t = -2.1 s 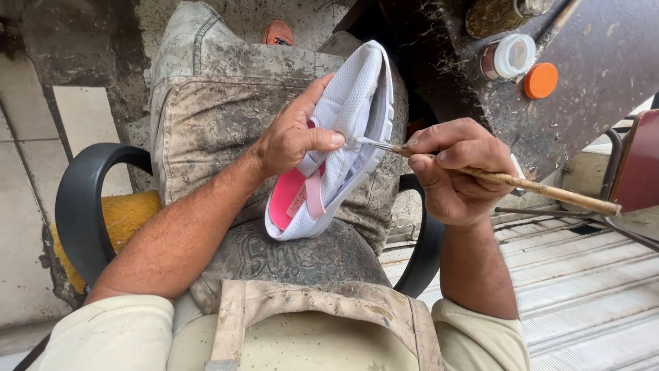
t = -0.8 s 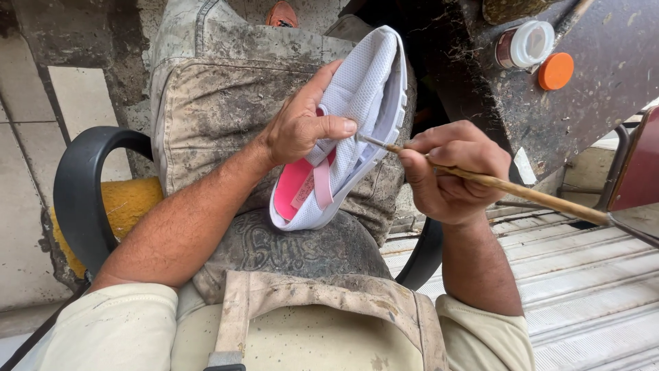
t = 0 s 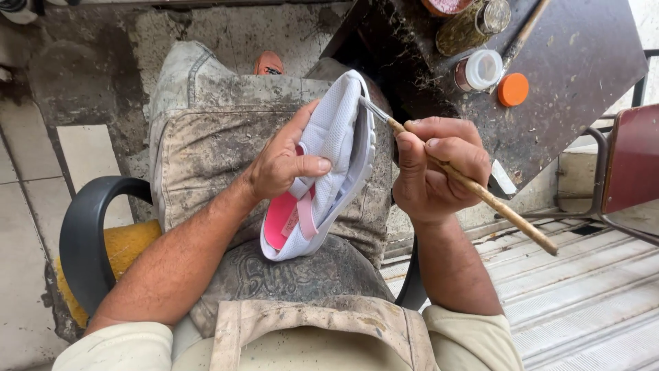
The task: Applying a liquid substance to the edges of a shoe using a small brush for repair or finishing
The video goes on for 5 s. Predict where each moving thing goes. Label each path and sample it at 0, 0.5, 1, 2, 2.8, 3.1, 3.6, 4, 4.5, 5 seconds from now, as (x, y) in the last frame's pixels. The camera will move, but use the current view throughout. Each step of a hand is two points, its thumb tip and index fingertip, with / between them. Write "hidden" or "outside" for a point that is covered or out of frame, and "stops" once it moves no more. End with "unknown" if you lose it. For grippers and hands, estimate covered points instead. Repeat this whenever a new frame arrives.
small white shoe with pink insole and strap: (324, 170) (310, 155) (315, 159) (326, 164) (323, 165) (326, 162) (324, 162) (326, 163) (326, 158) (331, 155)
thin wooden-handled brush: (458, 176) (609, 159) (540, 79) (486, 196) (447, 200) (457, 185) (452, 182) (446, 186) (458, 173) (451, 167)
left hand: (334, 166)/(337, 104) (310, 150)/(314, 90) (312, 161)/(309, 94) (326, 170)/(322, 98) (321, 175)/(320, 95) (322, 171)/(320, 94) (322, 171)/(319, 97) (322, 170)/(319, 95) (327, 164)/(321, 96) (330, 160)/(323, 93)
right hand: (406, 135)/(433, 153) (565, 109)/(579, 127) (499, 63)/(511, 70) (431, 170)/(464, 177) (383, 164)/(404, 176) (393, 148)/(412, 160) (392, 147)/(412, 160) (389, 146)/(410, 159) (395, 153)/(407, 160) (377, 161)/(401, 165)

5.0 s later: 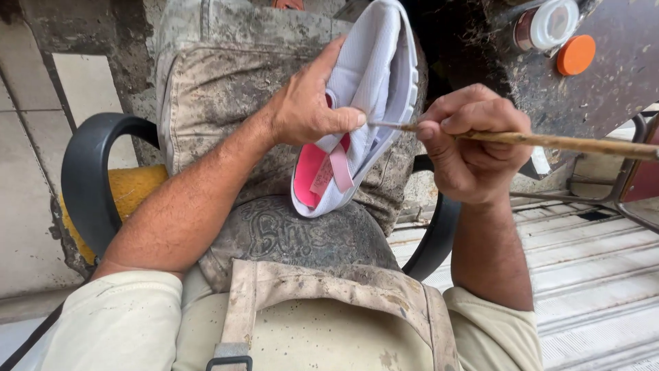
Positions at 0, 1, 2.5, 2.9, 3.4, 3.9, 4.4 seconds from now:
small white shoe with pink insole and strap: (360, 111) (357, 114) (322, 133) (321, 149) (333, 159) (347, 178) (343, 163)
thin wooden-handled brush: (515, 139) (488, 139) (365, 157) (358, 170) (367, 187) (434, 158) (444, 118)
left hand: (360, 117)/(359, 34) (367, 137)/(334, 31) (307, 126)/(288, 81) (321, 154)/(303, 125) (350, 173)/(342, 130) (388, 137)/(376, 105) (384, 87)/(366, 61)
right hand: (423, 123)/(450, 130) (405, 132)/(430, 137) (353, 155)/(355, 144) (354, 155)/(355, 138) (361, 160)/(363, 138) (396, 141)/(382, 140) (392, 120)/(380, 123)

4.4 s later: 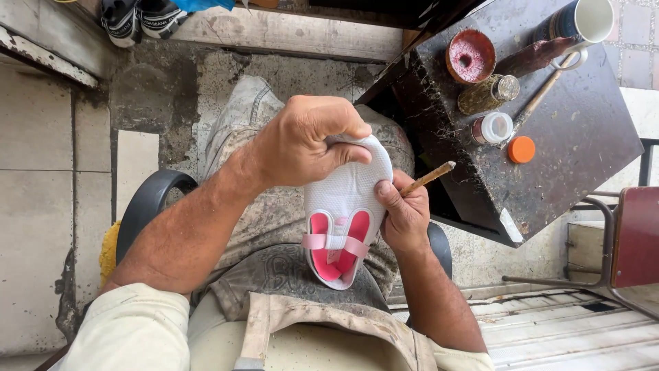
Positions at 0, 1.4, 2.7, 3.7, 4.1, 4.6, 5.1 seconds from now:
small white shoe with pink insole and strap: (347, 206) (322, 191) (340, 163) (342, 178) (337, 178) (352, 162) (364, 176)
thin wooden-handled brush: (420, 182) (352, 209) (425, 151) (434, 144) (441, 136) (569, 162) (545, 136)
left hand: (374, 151)/(363, 137) (279, 176)/(278, 173) (349, 176)/(361, 118) (366, 135)/(351, 119) (370, 127)/(352, 106) (358, 117)/(337, 98) (373, 139)/(359, 118)
right hand: (383, 182)/(374, 185) (350, 212)/(357, 188) (397, 158)/(382, 140) (395, 147)/(387, 134) (415, 137)/(400, 133) (530, 149)/(540, 144) (515, 128)/(513, 125)

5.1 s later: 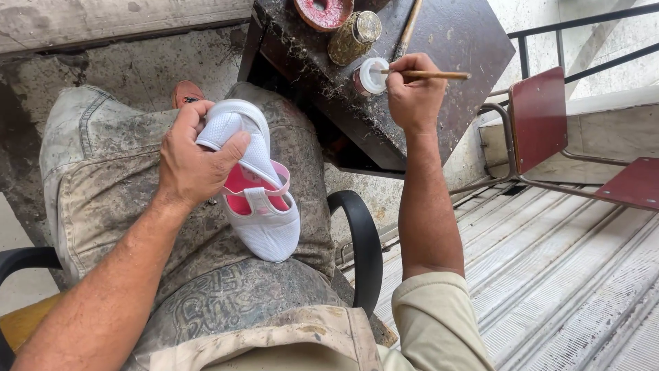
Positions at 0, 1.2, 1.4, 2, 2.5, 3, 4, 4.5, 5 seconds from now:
small white shoe with pink insole and strap: (252, 180) (260, 181) (259, 181) (259, 182) (258, 182) (259, 182) (263, 180) (267, 176) (268, 176)
thin wooden-handled brush: (425, 74) (343, 162) (339, 162) (329, 176) (332, 178) (323, 183) (319, 127) (327, 120) (326, 118)
left hand: (244, 137)/(220, 115) (264, 138)/(245, 115) (265, 142)/(247, 113) (265, 142)/(245, 113) (264, 143)/(242, 110) (264, 143)/(242, 110) (263, 149)/(240, 93) (271, 151)/(227, 162) (276, 172)/(259, 147)
right hand: (396, 72)/(393, 70) (312, 152)/(322, 155) (307, 150)/(317, 154) (299, 152)/(300, 162) (303, 157)/(305, 167) (300, 159)/(298, 175) (305, 148)/(281, 125) (297, 136)/(293, 124) (295, 128)/(297, 119)

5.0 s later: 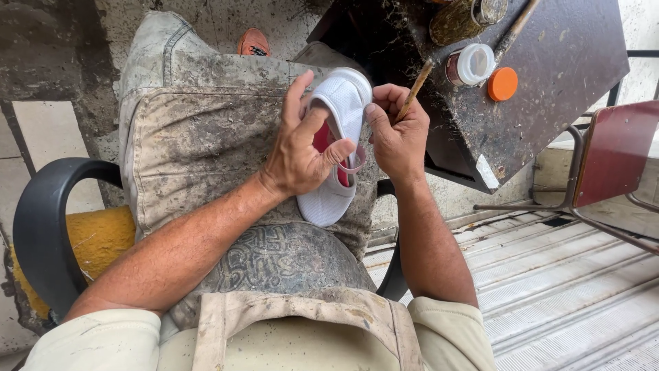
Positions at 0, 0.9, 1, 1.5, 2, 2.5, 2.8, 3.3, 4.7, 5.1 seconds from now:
small white shoe with pink insole and strap: (335, 146) (323, 144) (327, 146) (329, 145) (324, 150) (324, 154) (321, 150) (325, 148) (331, 152) (330, 151)
thin wooden-handled brush: (409, 99) (567, 109) (552, 95) (549, 66) (533, 88) (468, 169) (424, 134) (414, 130) (412, 159) (407, 171)
left hand: (351, 144)/(336, 114) (333, 104)/(312, 109) (335, 107)/(316, 101) (339, 109)/(321, 106) (336, 113)/(320, 104) (340, 113)/(312, 117) (336, 111)/(308, 117) (337, 115)/(309, 122) (344, 122)/(331, 123) (346, 123)/(316, 132)
right hand: (373, 102)/(377, 93) (518, 86)/(533, 83) (513, 78)/(518, 72) (503, 62)/(507, 63) (519, 73)/(525, 76) (425, 145)/(443, 151) (386, 116)/(395, 118) (377, 110)/(383, 117) (381, 126)/(382, 138) (380, 145)/(379, 154)

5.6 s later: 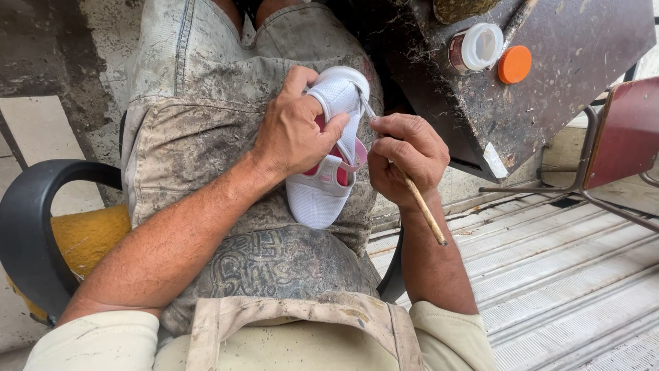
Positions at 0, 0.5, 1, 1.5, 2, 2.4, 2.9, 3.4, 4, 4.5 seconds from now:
small white shoe with pink insole and strap: (327, 148) (327, 149) (326, 148) (325, 149) (339, 161) (340, 161) (333, 158) (331, 160) (334, 156) (332, 153)
thin wooden-handled brush: (403, 171) (409, 158) (397, 177) (403, 170) (426, 88) (439, 90) (426, 90) (421, 90) (415, 89) (416, 79)
left hand: (345, 119)/(312, 127) (339, 116)/(326, 116) (344, 118)/(319, 119) (343, 120)/(314, 126) (350, 147)/(357, 125) (339, 161)/(306, 92) (328, 165)/(308, 68) (319, 157)/(285, 60) (308, 154)/(299, 58) (301, 165)/(292, 68)
right hand: (383, 133)/(375, 150) (381, 128)/(376, 146) (369, 140)/(369, 157) (374, 145)/(375, 153) (385, 125)/(362, 74) (389, 128)/(378, 72) (376, 118)/(371, 76) (374, 118)/(366, 76) (375, 110)/(366, 72) (376, 100)/(367, 66)

